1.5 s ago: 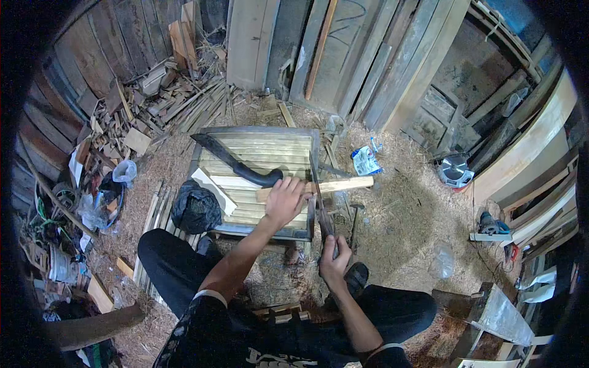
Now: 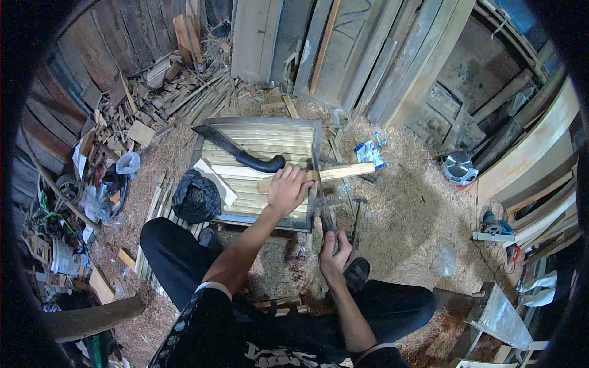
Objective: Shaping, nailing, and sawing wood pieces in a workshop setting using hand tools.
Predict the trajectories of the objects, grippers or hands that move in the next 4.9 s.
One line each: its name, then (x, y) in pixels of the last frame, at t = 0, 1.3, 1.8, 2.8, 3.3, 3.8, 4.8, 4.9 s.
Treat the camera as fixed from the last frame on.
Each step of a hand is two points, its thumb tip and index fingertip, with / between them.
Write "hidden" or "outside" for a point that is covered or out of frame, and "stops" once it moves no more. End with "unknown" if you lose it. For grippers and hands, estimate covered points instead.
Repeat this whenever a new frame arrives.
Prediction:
pale wooden stick: (317, 176) (319, 183) (320, 177) (322, 188) (323, 186) stops
left hand: (313, 183)/(305, 172) (313, 191)/(307, 177) (314, 185)/(308, 172) (318, 195)/(312, 181) (317, 193)/(309, 180) stops
right hand: (333, 225)/(334, 236) (328, 224)/(328, 230) (334, 246)/(334, 254) (334, 239)/(332, 250) (329, 237)/(331, 248) (347, 229)/(345, 245) (331, 243)/(333, 248) (332, 250)/(331, 255)

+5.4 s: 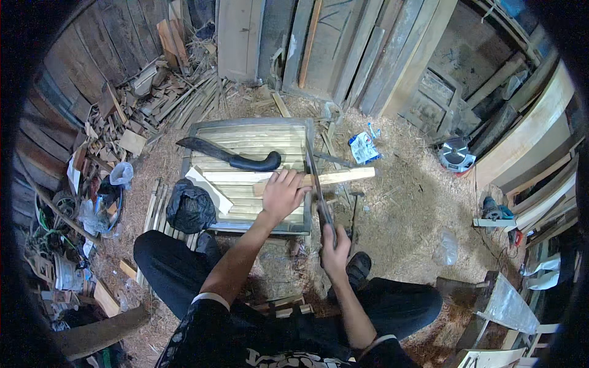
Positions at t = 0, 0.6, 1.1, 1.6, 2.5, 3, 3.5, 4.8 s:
hand saw: (320, 198) (324, 214) (321, 193) (324, 210) (324, 208) (319, 193) (322, 209) (322, 210)
right hand: (328, 226)/(327, 233) (328, 247)/(329, 251) (326, 221)/(324, 226) (332, 240)/(327, 248) (331, 236)/(327, 243) (326, 218)/(323, 225) (330, 231)/(327, 239) (331, 234)/(329, 239)

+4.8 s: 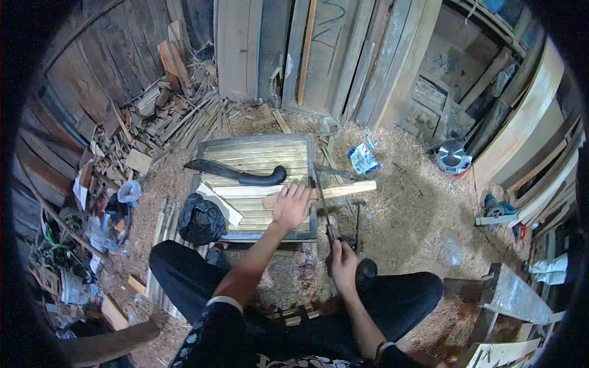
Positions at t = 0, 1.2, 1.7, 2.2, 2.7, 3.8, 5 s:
hand saw: (327, 216) (321, 197) (330, 215) (327, 199) (326, 210) (330, 208) (331, 217)
right hand: (336, 238)/(335, 244) (331, 219)/(331, 226) (339, 234)/(338, 244) (334, 217)/(333, 229) (335, 231)/(332, 240) (343, 223)/(340, 237) (341, 234)/(339, 247)

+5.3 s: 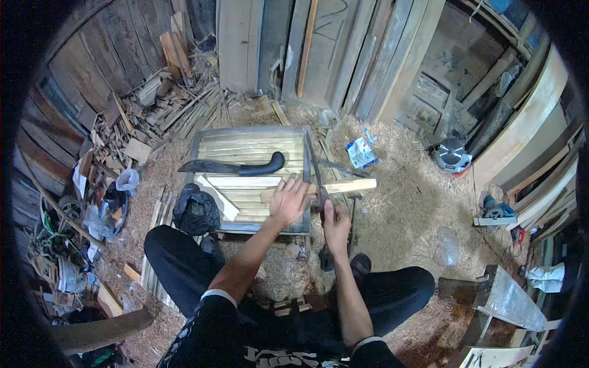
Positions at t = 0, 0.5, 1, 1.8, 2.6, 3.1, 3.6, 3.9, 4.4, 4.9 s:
pale wooden stick: (318, 189) (317, 179) (319, 183) (323, 187) (318, 184) (307, 175) (303, 174) (304, 176) (305, 178) (309, 180)
hand saw: (320, 184) (324, 199) (321, 191) (327, 191) (321, 195) (311, 189) (318, 196) (312, 195) (315, 196) (316, 188)
left hand: (311, 196)/(306, 183) (313, 188)/(307, 177) (310, 192)/(305, 180) (314, 194)/(312, 179) (306, 194)/(307, 183) (294, 187)/(298, 175) (292, 186)/(294, 170) (296, 186)/(294, 173) (301, 186)/(297, 173) (301, 191)/(297, 178)
right hand: (329, 201)/(325, 212) (333, 219)/(331, 229) (328, 207)/(328, 213) (333, 210)/(329, 217) (325, 216)/(324, 228) (323, 211)/(322, 227) (326, 219)/(325, 233) (323, 220)/(321, 235) (327, 223)/(322, 235) (328, 212)/(325, 225)

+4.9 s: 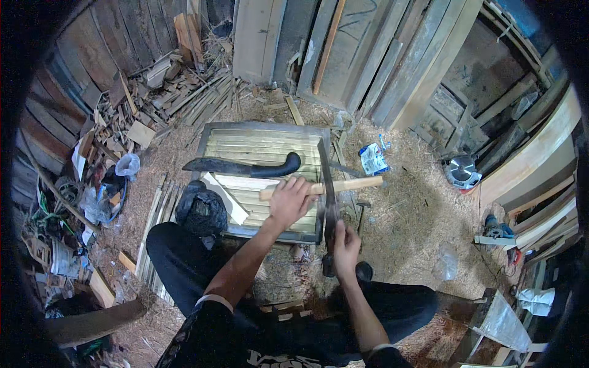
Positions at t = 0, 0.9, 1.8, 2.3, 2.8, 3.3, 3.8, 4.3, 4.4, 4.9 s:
pale wooden stick: (321, 188) (319, 189) (320, 188) (319, 181) (287, 184) (236, 162) (260, 164) (283, 164) (279, 163) (251, 170)
hand saw: (329, 198) (330, 211) (331, 219) (336, 212) (351, 171) (302, 165) (288, 160) (288, 160) (288, 160) (300, 162)
left hand: (311, 198)/(309, 185) (310, 198)/(308, 184) (311, 195)/(308, 181) (312, 192)/(309, 178) (279, 185)/(272, 174) (225, 191)/(218, 173) (239, 186)/(258, 180) (276, 205)/(261, 177) (274, 204)/(260, 175) (252, 197)/(240, 171)
right hand: (340, 224)/(334, 236) (339, 237)/(333, 247) (340, 248)/(336, 262) (347, 238)/(343, 252) (350, 197)/(351, 203) (304, 196)/(313, 195) (270, 185)/(274, 170) (270, 185)/(280, 179) (271, 182)/(280, 179) (305, 196)/(316, 176)

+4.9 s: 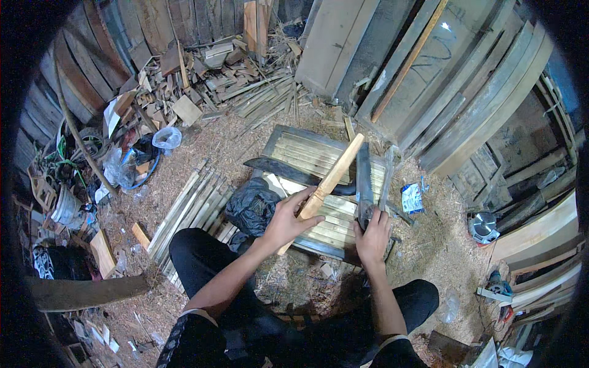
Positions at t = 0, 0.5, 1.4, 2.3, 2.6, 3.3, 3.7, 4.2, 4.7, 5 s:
pale wooden stick: (324, 189) (315, 177) (340, 174) (391, 221) (416, 244) (392, 241) (393, 242) (397, 238) (385, 239) (386, 242)
black-handled machete: (301, 176) (301, 176) (393, 181) (426, 215) (442, 245) (410, 255) (408, 259) (394, 257) (381, 251) (384, 251)
left hand: (319, 214)/(313, 186) (304, 201)/(299, 180) (327, 201)/(322, 184) (397, 234)/(390, 209) (417, 258)/(415, 242) (395, 243)/(396, 237) (395, 244)/(395, 234) (398, 240)/(400, 234) (386, 241)/(388, 236) (389, 242)/(389, 238)
right hand: (360, 223)/(376, 207) (353, 208)/(362, 192) (399, 211)/(389, 219) (421, 245)/(414, 252) (432, 268)/(427, 272) (403, 278)/(403, 280) (399, 282)/(401, 284) (388, 281)/(392, 280) (379, 280)/(385, 278) (381, 279)/(385, 278)

